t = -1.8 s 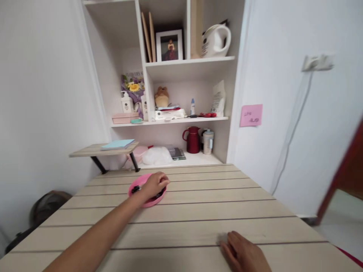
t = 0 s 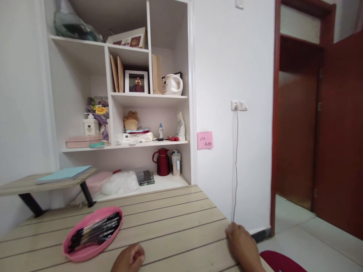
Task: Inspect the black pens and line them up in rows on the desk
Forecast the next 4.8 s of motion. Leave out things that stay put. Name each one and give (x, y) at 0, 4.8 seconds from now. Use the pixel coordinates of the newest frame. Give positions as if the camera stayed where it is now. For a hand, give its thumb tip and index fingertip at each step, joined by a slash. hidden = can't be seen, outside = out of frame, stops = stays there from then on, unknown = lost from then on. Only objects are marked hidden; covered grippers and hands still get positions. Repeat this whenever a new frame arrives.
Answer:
left hand: (141, 259)/(141, 263) (100, 246)/(93, 258)
right hand: (230, 230)/(231, 229) (153, 250)/(152, 251)

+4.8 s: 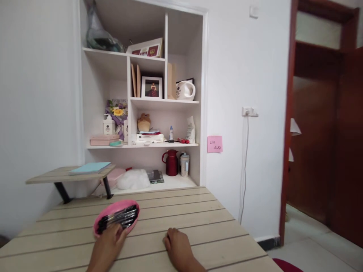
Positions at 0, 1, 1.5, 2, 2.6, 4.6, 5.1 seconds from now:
left hand: (125, 231)/(120, 240) (144, 235)/(139, 242) unknown
right hand: (169, 239)/(168, 241) (165, 245)/(166, 246) unknown

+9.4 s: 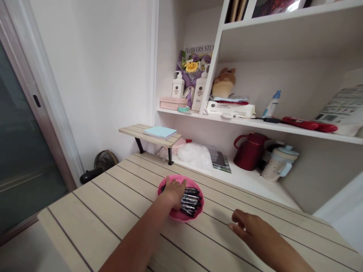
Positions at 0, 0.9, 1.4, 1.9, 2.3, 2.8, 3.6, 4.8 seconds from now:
black pen: hidden hidden hidden (240, 261) (240, 267) outside (241, 271) outside
black pen cap: hidden hidden hidden (252, 237) (250, 246) (268, 244) (268, 247) (268, 249)
left hand: (177, 213)/(187, 181) (166, 218)/(172, 196) (173, 194)/(173, 196) (254, 254)/(250, 257) (255, 257)/(249, 253) (257, 270)/(258, 269) (257, 264)/(249, 258) (251, 255)/(249, 259)
right hand: (234, 226)/(237, 229) (202, 237)/(195, 214) (219, 255)/(211, 243) (260, 239)/(238, 231) (254, 234)/(243, 240) (275, 238)/(266, 238) (252, 236)/(254, 246) (254, 239)/(255, 249)

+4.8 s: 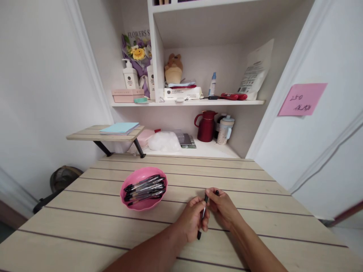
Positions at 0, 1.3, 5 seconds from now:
black pen: (202, 216) (202, 206) (249, 175)
black pen cap: (216, 193) (217, 191) (256, 172)
left hand: (207, 201)/(207, 204) (200, 196)/(200, 198) unknown
right hand: (208, 190)/(210, 196) (205, 192)/(211, 195) (259, 171)/(260, 173)

